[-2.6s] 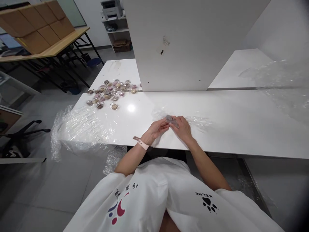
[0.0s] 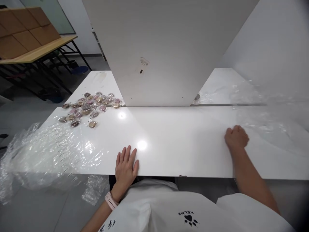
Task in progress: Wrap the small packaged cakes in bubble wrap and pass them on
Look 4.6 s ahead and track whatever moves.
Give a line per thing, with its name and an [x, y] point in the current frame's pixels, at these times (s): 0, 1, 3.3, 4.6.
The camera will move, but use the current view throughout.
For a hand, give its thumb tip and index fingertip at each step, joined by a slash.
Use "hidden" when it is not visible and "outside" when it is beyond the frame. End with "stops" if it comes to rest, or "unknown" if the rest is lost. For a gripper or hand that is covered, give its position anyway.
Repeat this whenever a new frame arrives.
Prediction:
clear bubble wrap sheet: [263, 122] [166, 142] [140, 146] [152, 138]
left hand: [136, 160]/[136, 149] [138, 156]/[138, 145] [121, 131]/[126, 127] [99, 128]/[97, 117]
right hand: [224, 130]/[226, 127] [179, 131]/[180, 122] unknown

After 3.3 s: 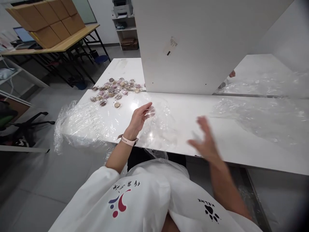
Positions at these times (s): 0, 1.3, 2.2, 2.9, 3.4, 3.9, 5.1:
clear bubble wrap sheet: [159, 126] [170, 120] [170, 120] [170, 120] [175, 123] [175, 119] [174, 121]
tan round packaged cake: [117, 105] hidden [120, 100] [144, 118] [169, 136] [169, 129] [169, 131]
brown round packaged cake: hidden hidden hidden [178, 139] [176, 139] [176, 132] [177, 132]
left hand: [148, 105]/[152, 103] [123, 107]/[122, 97] [123, 104]/[124, 98] [177, 147]/[181, 134] [162, 148]/[167, 140] [165, 126]/[161, 130] [167, 128]/[166, 129]

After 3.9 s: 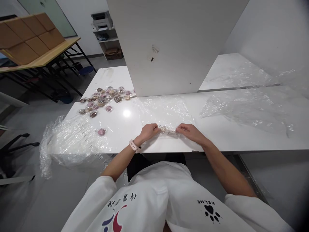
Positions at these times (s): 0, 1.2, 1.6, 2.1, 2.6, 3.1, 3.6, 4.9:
clear bubble wrap sheet: [168, 120] [167, 121] [167, 121] [167, 120] [165, 120] [163, 125] stops
tan round packaged cake: [164, 130] [164, 132] hidden hidden hidden [161, 135] hidden [158, 124]
brown round packaged cake: [171, 132] [172, 132] [173, 132] [171, 130] [169, 131] [168, 135] hidden [166, 124]
left hand: [160, 128]/[157, 132] [162, 129]/[161, 131] [165, 132]/[169, 130] [168, 136]/[170, 127] [161, 134]/[166, 129] [156, 133]/[154, 130] [154, 132]/[155, 132] [150, 128]/[154, 120]
right hand: [177, 128]/[177, 133] [177, 130]/[175, 128] [176, 127]/[174, 127] [179, 132]/[175, 126] [171, 133]/[168, 127] [172, 134]/[172, 127] [173, 133]/[171, 133] [169, 127]/[169, 123]

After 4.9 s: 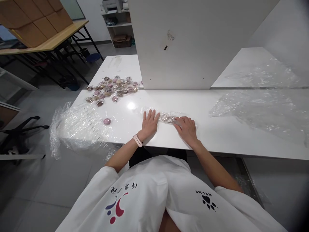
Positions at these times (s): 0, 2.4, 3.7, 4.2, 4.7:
clear bubble wrap sheet: [168, 119] [215, 88] hidden hidden hidden
large clear bubble wrap sheet: [258, 110] [258, 110] [170, 121] [182, 129] [177, 122]
left hand: [156, 122]/[160, 114] [151, 130]/[154, 127] [143, 126]/[142, 120] [131, 123]/[135, 122] [151, 134]/[154, 130]
right hand: [175, 123]/[175, 119] [219, 70]/[218, 76] [199, 124]/[198, 123] [192, 170]/[182, 159] [210, 130]/[206, 126]

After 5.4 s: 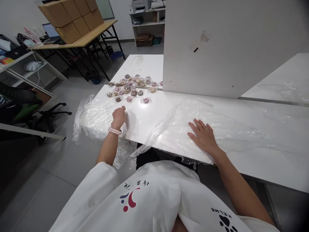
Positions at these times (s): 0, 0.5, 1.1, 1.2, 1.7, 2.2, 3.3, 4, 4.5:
large clear bubble wrap sheet: [183, 128] [183, 128] [183, 128] [183, 128] [193, 128] [211, 133] [202, 130] [188, 127] [186, 120]
pink round packaged cake: [122, 113] hidden hidden hidden [185, 133] [187, 139] [187, 139] [180, 138] [182, 127]
pale pink round packaged cake: [146, 100] [150, 101] hidden hidden hidden hidden [191, 142] [183, 140] [186, 128]
left hand: [126, 110]/[127, 111] [149, 103]/[152, 102] [191, 135]/[205, 138] [191, 143]/[204, 140] [148, 134]/[144, 137] [216, 128]/[215, 132] [183, 139]/[187, 138] [177, 135]/[177, 128] [179, 125]/[175, 123]
right hand: [189, 134]/[188, 124] [197, 132]/[193, 123] [198, 131]/[195, 121] [198, 130]/[195, 121] [189, 141]/[183, 135] [185, 142]/[180, 135] [189, 145]/[190, 135] [202, 141]/[199, 132] [190, 127]/[189, 126]

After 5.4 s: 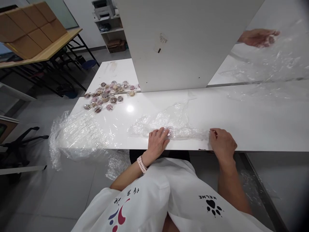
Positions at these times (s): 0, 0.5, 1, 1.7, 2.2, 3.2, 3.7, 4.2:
large clear bubble wrap sheet: [168, 124] [161, 122] [159, 124] [171, 121] [171, 125] [169, 137] [179, 136] [223, 74]
left hand: [168, 139]/[169, 131] [166, 137]/[166, 133] [142, 137]/[143, 135] [164, 139]/[174, 132] [168, 127]/[166, 126] [170, 132]/[174, 130] [175, 138]/[170, 124] [157, 134]/[157, 127]
right hand: [211, 132]/[209, 131] [168, 135]/[163, 130] [168, 138]/[161, 132] [174, 143]/[170, 134] [172, 128]/[172, 123] [177, 131]/[176, 132] [182, 132]/[180, 134] [224, 63]/[219, 68]

